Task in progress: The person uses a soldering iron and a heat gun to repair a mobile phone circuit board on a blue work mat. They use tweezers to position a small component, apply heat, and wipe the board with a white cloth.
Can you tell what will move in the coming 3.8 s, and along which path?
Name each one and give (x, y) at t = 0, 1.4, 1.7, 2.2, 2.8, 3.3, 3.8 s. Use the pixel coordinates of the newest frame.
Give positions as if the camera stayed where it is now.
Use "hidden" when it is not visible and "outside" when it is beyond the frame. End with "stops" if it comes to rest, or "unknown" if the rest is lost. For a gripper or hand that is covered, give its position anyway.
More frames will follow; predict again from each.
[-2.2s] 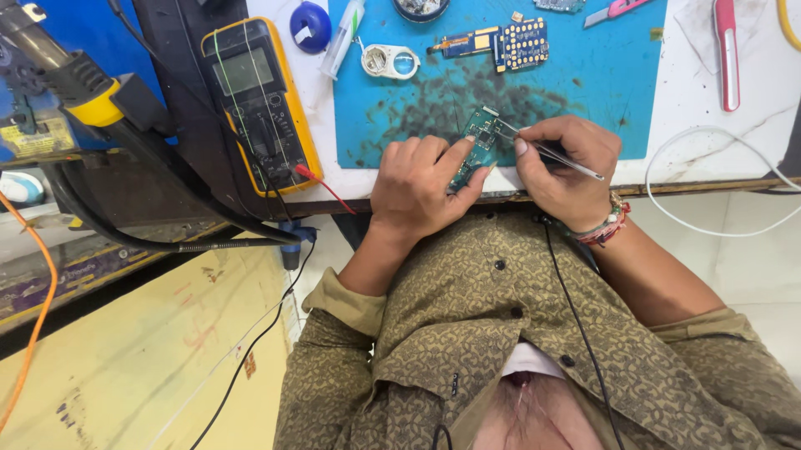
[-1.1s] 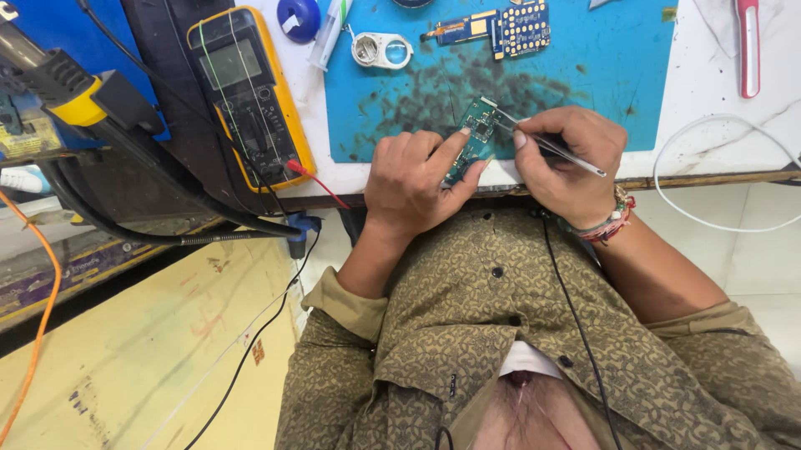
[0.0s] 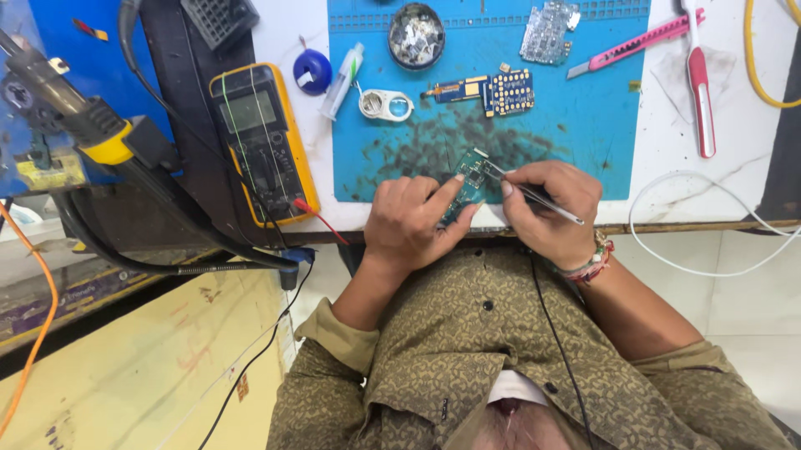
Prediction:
green circuit board: (466, 185) (464, 182) (461, 176) (459, 166) stops

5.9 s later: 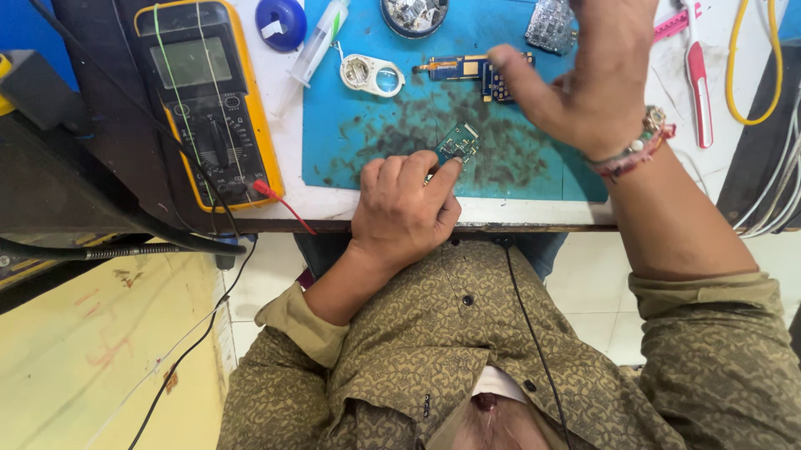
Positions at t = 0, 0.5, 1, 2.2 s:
metal tweezers: hidden (565, 168) (531, 193) (520, 188)

